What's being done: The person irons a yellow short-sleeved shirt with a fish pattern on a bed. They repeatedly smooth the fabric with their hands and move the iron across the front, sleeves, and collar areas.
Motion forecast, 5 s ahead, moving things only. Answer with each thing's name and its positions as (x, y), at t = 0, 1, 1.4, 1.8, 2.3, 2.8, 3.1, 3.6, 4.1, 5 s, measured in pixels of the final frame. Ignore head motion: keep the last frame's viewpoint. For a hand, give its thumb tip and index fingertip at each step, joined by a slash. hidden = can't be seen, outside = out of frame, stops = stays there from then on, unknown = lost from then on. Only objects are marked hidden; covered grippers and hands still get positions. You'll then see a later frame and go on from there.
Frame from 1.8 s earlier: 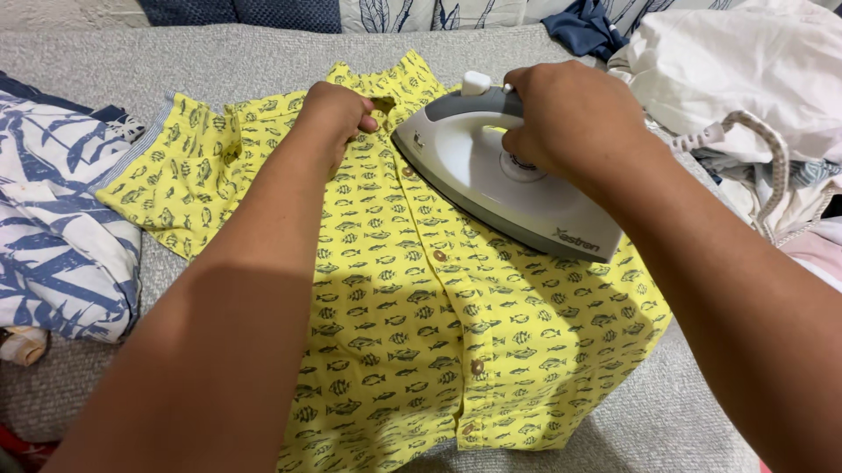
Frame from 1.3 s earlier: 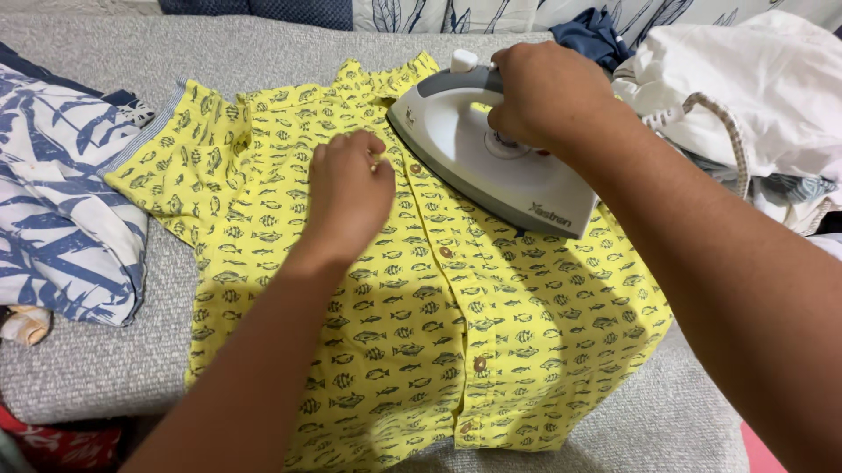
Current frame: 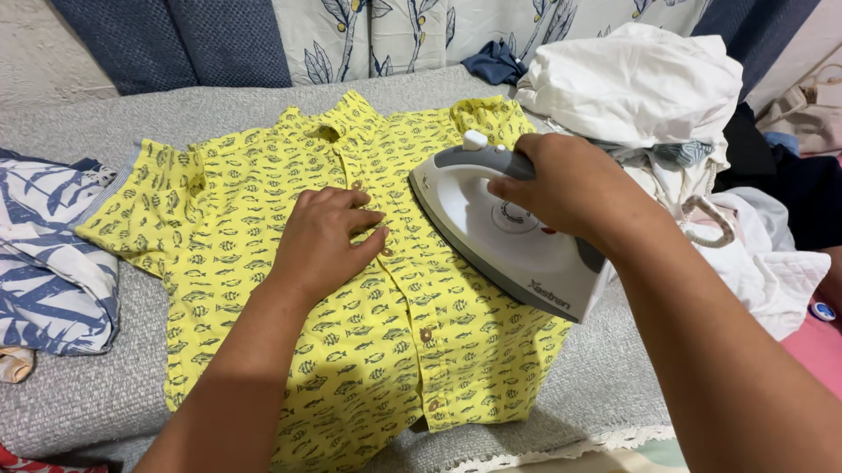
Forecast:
white and grey clothes iron: (513, 230) (514, 225) (491, 194) (459, 159) (482, 251) (444, 197) (478, 253) (452, 176) (454, 155) (510, 202)
left hand: (383, 232)/(378, 219) (396, 257)/(391, 251) (394, 257)/(390, 251) (392, 254)/(380, 255) (358, 222)/(362, 219) (352, 224)/(359, 206) (364, 224)/(358, 201) (382, 244)/(368, 202) (383, 251)/(372, 228) (365, 245)/(370, 240)
right hand: (490, 190)/(522, 189) (495, 186)/(530, 181) (471, 157)/(507, 151) (434, 125)/(461, 117) (451, 206)/(492, 195) (416, 164)/(448, 162) (447, 211)/(487, 196) (428, 138)/(453, 138) (424, 122)/(455, 122) (485, 166)/(530, 157)

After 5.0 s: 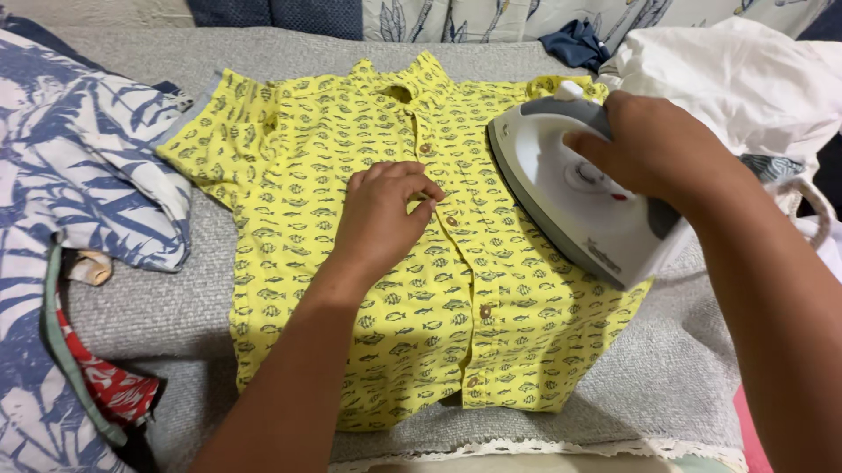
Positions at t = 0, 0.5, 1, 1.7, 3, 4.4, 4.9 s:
white and grey clothes iron: (585, 184) (569, 213) (549, 206) (526, 179) (539, 202) (560, 171) (566, 201)
left hand: (432, 205)/(437, 202) (433, 201)/(437, 199) (453, 236)/(447, 214) (473, 309)/(486, 290) (433, 199)/(433, 161) (470, 224)/(442, 173) (453, 194)/(440, 166)
right hand: (569, 142)/(616, 140) (549, 167)/(589, 179) (527, 162)/(568, 166) (503, 134)/(546, 127) (519, 154)/(560, 163) (541, 124)/(576, 115) (549, 156)/(586, 159)

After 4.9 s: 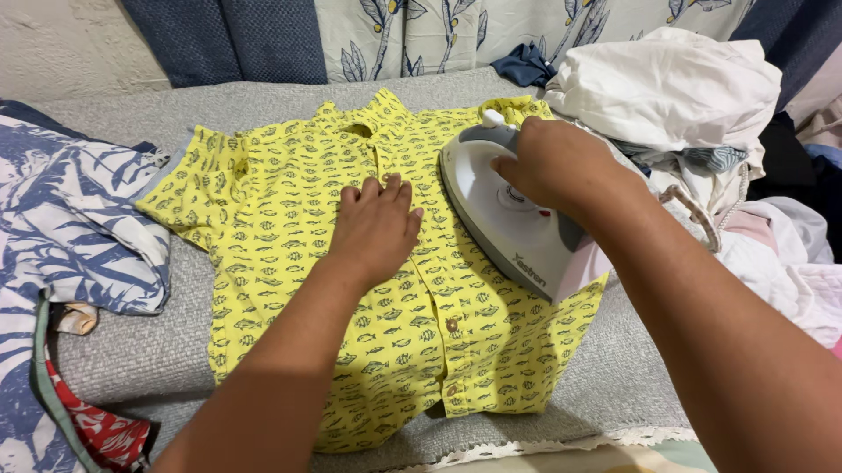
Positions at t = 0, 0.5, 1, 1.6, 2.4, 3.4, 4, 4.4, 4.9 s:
white and grey clothes iron: (520, 208) (502, 172) (506, 202) (490, 211) (504, 247) (521, 255) (477, 149) (463, 139) (512, 218)
left hand: (417, 212)/(405, 187) (410, 203)/(392, 169) (399, 209)/(390, 180) (392, 220)/(379, 191) (386, 219)/(380, 198) (385, 224)/(380, 198) (402, 228)/(396, 199) (398, 224)/(385, 189) (400, 221)/(385, 190)
right hand: (498, 168)/(534, 167) (480, 137)/(514, 134) (482, 167)/(511, 158) (467, 173)/(501, 157) (479, 205)/(516, 190) (496, 206)/(538, 196) (454, 108)/(477, 101) (440, 100)/(461, 90) (486, 180)/(525, 169)

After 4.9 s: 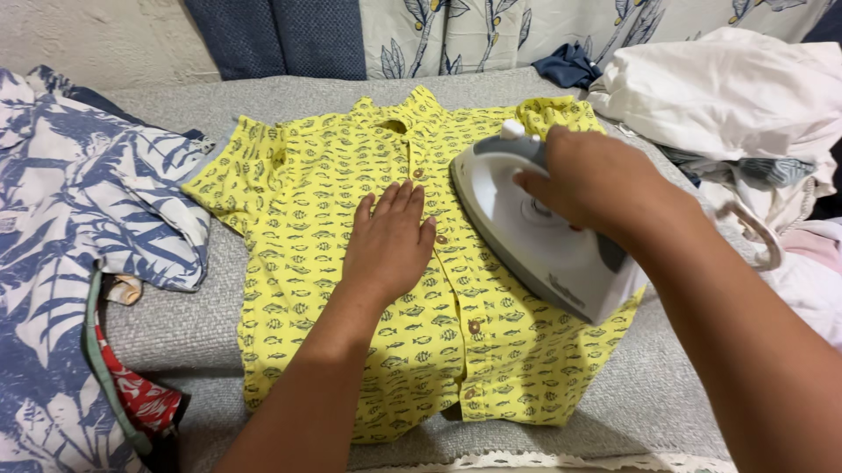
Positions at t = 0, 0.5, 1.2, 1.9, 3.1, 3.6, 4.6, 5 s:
white and grey clothes iron: (543, 221) (516, 217) (531, 250) (506, 151) (517, 247) (531, 205) (545, 193) (505, 149)
left hand: (429, 218)/(416, 188) (424, 221)/(414, 190) (421, 220)/(411, 190) (415, 222)/(404, 191) (423, 222)/(411, 192) (445, 236)/(416, 190) (441, 238)/(431, 241) (436, 236)/(429, 238)
right hand: (519, 181)/(560, 171) (493, 177)/(533, 163) (509, 205)/(553, 193) (488, 111)/(515, 103) (499, 203)/(545, 194) (511, 165)/(552, 154) (526, 156)/(558, 155) (486, 116)/(513, 112)

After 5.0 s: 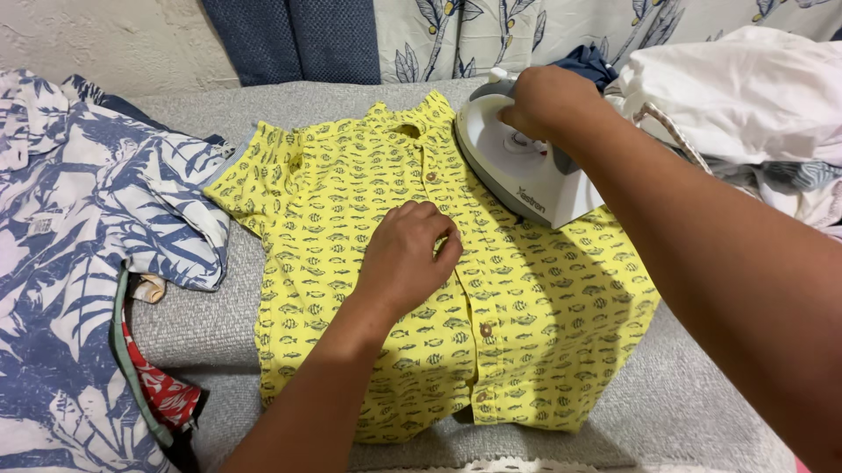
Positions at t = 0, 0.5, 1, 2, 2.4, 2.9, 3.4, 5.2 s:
white and grey clothes iron: (524, 151) (514, 121) outside (603, 30) (600, 38) (600, 38) (600, 38) hidden
yellow fish-print shirt: (441, 263) (441, 263) (441, 263) (441, 263) (441, 263) (446, 250) (468, 231) (459, 245)
left hand: (454, 237)/(447, 239) (453, 233)/(450, 232) (544, 205)/(521, 185) (609, 208)/(587, 192) (513, 143)/(500, 132) (481, 113)/(479, 105) (488, 86)/(490, 74) (390, 203)/(368, 173)
right hand: (505, 118)/(532, 114) (500, 91)/(523, 96) outside (608, 53)/(630, 39) (663, 99)/(672, 110) (595, 224)/(618, 232) (631, 197)/(640, 211) unknown

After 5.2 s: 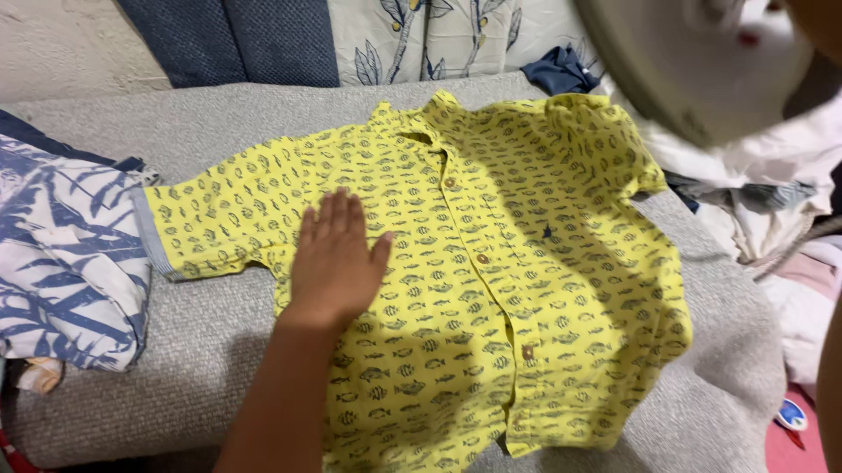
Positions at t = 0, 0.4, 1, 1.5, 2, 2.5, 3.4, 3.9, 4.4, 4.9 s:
white and grey clothes iron: hidden (552, 239) (526, 255) (456, 233) (441, 214) (436, 205) (417, 206) (396, 173) (401, 232) (379, 194)
left hand: (386, 230)/(355, 193) (357, 234)/(341, 206) (362, 166)/(315, 122) (299, 130)/(285, 121) (346, 136)/(330, 131) (352, 122)/(340, 116) (237, 177)/(227, 137) (284, 250)/(288, 236) (254, 255)/(267, 251) (259, 255)/(262, 259)

